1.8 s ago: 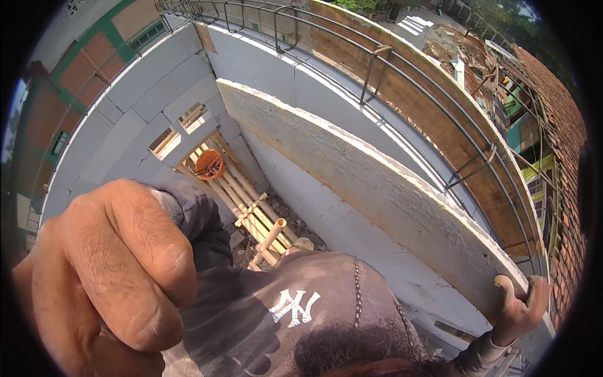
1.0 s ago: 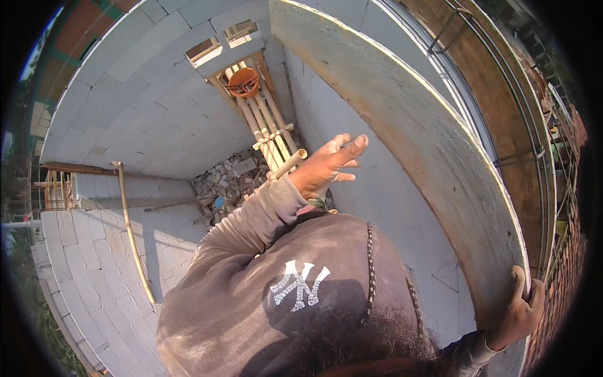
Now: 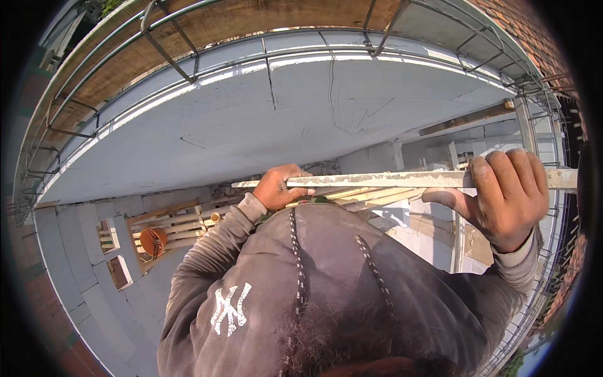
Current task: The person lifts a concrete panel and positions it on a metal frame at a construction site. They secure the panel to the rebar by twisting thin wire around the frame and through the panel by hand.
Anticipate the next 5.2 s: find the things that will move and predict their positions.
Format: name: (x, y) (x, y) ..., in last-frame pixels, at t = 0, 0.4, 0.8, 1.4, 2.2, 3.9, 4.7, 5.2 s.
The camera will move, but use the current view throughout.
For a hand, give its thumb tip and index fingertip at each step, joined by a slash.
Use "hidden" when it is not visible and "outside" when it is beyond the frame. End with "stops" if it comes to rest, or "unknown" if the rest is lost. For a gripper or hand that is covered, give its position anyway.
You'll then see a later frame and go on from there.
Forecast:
long grey concrete panel: (405, 180) (451, 208) (468, 197) (469, 120) (452, 112) hidden hidden hidden
left hand: (310, 194)/(307, 178) (374, 200)/(374, 190) (332, 180)/(321, 168) (224, 215)/(224, 221) (250, 237)/(248, 241) (206, 268)/(215, 270) (210, 275)/(220, 276) (201, 277)/(212, 279)
right hand: (441, 189)/(486, 166) (569, 249)/(566, 223) (526, 222)/(528, 198) (461, 152)/(451, 142) (445, 143)/(433, 148) (73, 151)/(71, 140) stops

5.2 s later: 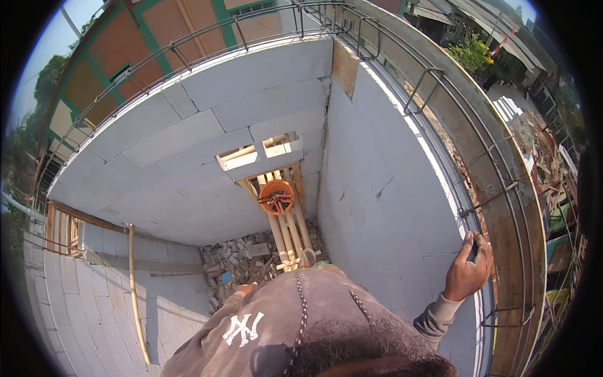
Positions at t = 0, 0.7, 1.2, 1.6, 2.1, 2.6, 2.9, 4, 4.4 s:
thin tie wire: hidden hidden (495, 143) (495, 143) (494, 139) (496, 147) (501, 145) (496, 147) (501, 169)
left hand: (256, 282)/(253, 289) (291, 205)/(290, 205) (365, 171)/(368, 167) (484, 148)/(482, 134) (496, 162)/(483, 161) (497, 166)/(486, 167) (496, 166)/(490, 169) (488, 172)/(499, 164) (490, 175)/(495, 174)
right hand: (472, 235)/(479, 234) (480, 241)/(478, 247) (475, 239)/(475, 245) (474, 241)/(474, 245) (476, 233)/(483, 232) (500, 192)/(503, 178) (503, 190)/(508, 178) (508, 212)/(510, 206) (515, 237)/(515, 229)

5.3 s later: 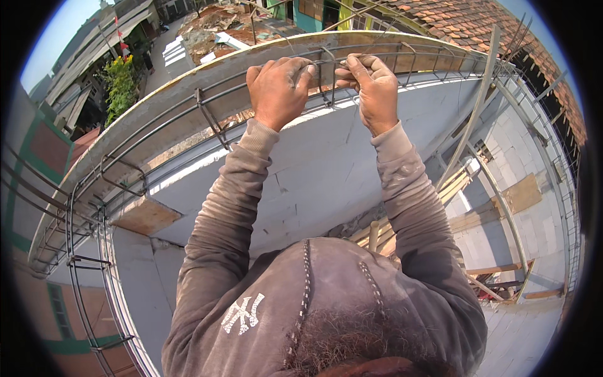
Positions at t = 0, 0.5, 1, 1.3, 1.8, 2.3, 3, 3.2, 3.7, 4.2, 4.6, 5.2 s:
thin tie wire: (328, 62) (341, 59) (344, 60) (345, 61) (330, 71) (323, 83) (317, 86) (318, 85) (318, 87) (326, 83) (318, 84) (319, 83)
left hand: (313, 71)/(307, 66) (341, 66)/(337, 62) (340, 53)/(332, 58) (344, 60)/(339, 65) (323, 75)/(312, 68) (318, 88)/(321, 90) (311, 80)/(320, 81) (312, 79)/(320, 82) (313, 83)/(319, 86) (322, 83)/(328, 86) (321, 85)/(328, 78) (320, 83)/(329, 80)
right hand: (351, 58)/(347, 58) (352, 61)/(346, 58) (352, 64)/(347, 63) (355, 65)/(354, 60) (356, 74)/(354, 71) (356, 83)/(353, 80) (346, 116)/(346, 107) (349, 114)/(347, 105) (327, 91)/(329, 96) (335, 87)/(334, 88) (331, 102)/(330, 91) (329, 88)/(328, 91)

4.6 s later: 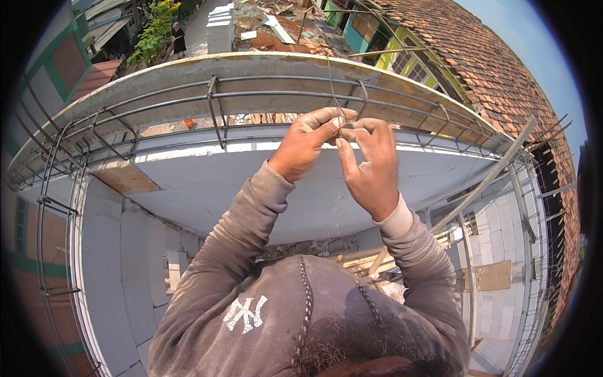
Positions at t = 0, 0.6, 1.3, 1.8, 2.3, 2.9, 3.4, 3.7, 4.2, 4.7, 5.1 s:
left hand: (342, 121)/(353, 115) (342, 119)/(352, 118) (344, 124)/(354, 119) (342, 125)/(351, 117) (340, 123)/(343, 113) (336, 117)/(341, 112) (347, 123)/(350, 117) (343, 128)/(351, 111) (334, 117)/(348, 120) (336, 120)/(332, 124) (338, 129)/(351, 141)
right hand: (345, 143)/(349, 133) (349, 127)/(347, 129) (347, 126)/(355, 123) (353, 118)/(349, 125) (341, 140)/(341, 131) (347, 130)/(349, 133) (366, 105)/(364, 117) (342, 147)/(339, 135) (359, 158)/(364, 147) (348, 111)/(332, 113) (345, 116)/(341, 123)

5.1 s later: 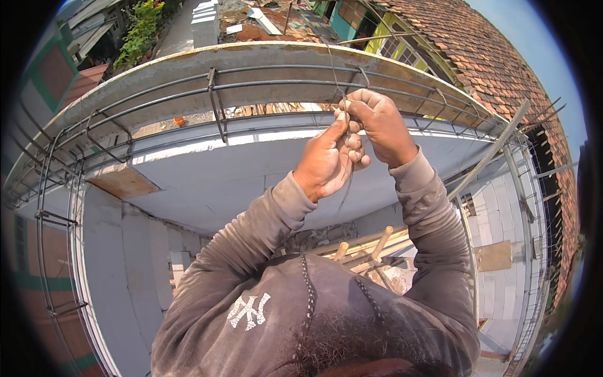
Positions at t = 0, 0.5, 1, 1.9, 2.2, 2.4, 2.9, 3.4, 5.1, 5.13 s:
thin tie wire: (346, 109) (341, 92) (345, 92) (343, 86) (342, 89) (343, 88) (339, 84) (321, 62) (298, 44) (300, 42)
thin tie wire: hidden hidden hidden (371, 87) (375, 133) (380, 112) (310, 177) (319, 178) (314, 165) (315, 165)
left hand: (342, 116)/(355, 127) (334, 88)/(338, 90) (341, 83)/(348, 92) (343, 83)/(352, 92) (341, 85)/(350, 92) (343, 85)/(351, 92) (342, 82)/(347, 90) (311, 56)/(318, 68) (303, 49)/(302, 57) (304, 49)/(303, 56)
right hand: (348, 102)/(344, 109) (348, 100)/(344, 109) (361, 105)/(362, 107) (375, 100)/(381, 96) (384, 140)/(383, 140) (391, 115)/(389, 119) (325, 216)/(329, 210) (327, 219)/(324, 217) (323, 204)/(321, 199) (323, 204)/(322, 200)

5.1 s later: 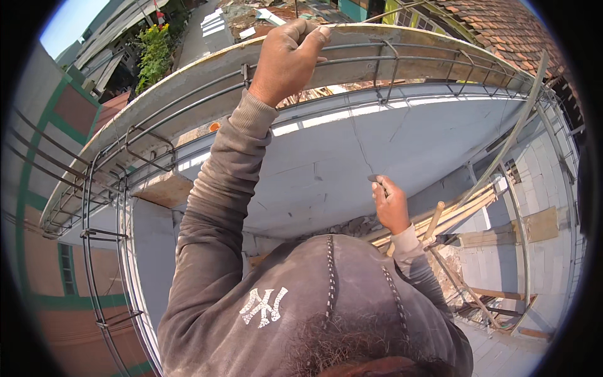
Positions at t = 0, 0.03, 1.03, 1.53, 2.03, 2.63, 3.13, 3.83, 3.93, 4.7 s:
thin tie wire: (318, 28) (320, 27) (352, 55) (371, 74) (382, 56) (367, 20) (396, 15) (406, 73) (411, 74) (293, 52)
thin tie wire: (360, 146) (361, 145) (364, 129) (349, 135) (339, 131) (331, 135) (335, 133) (393, 116) (388, 117) (346, 129)
left hand: (325, 32)/(325, 40) (326, 31)/(327, 40) outside (374, 83)/(366, 97) (384, 60)/(386, 70) (384, 3)/(368, 6) (405, 2)/(410, 6) (429, 95)/(419, 80) (437, 103)/(420, 85) (290, 68)/(292, 61)
right hand: (374, 184)/(372, 180) (375, 183)/(373, 179) (376, 143)/(375, 152) (349, 159)/(345, 158) (344, 153)/(338, 151) (340, 158)/(334, 158) (345, 158)/(337, 154) (336, 162)/(343, 154) (340, 164)/(347, 152) (347, 160)/(359, 149)

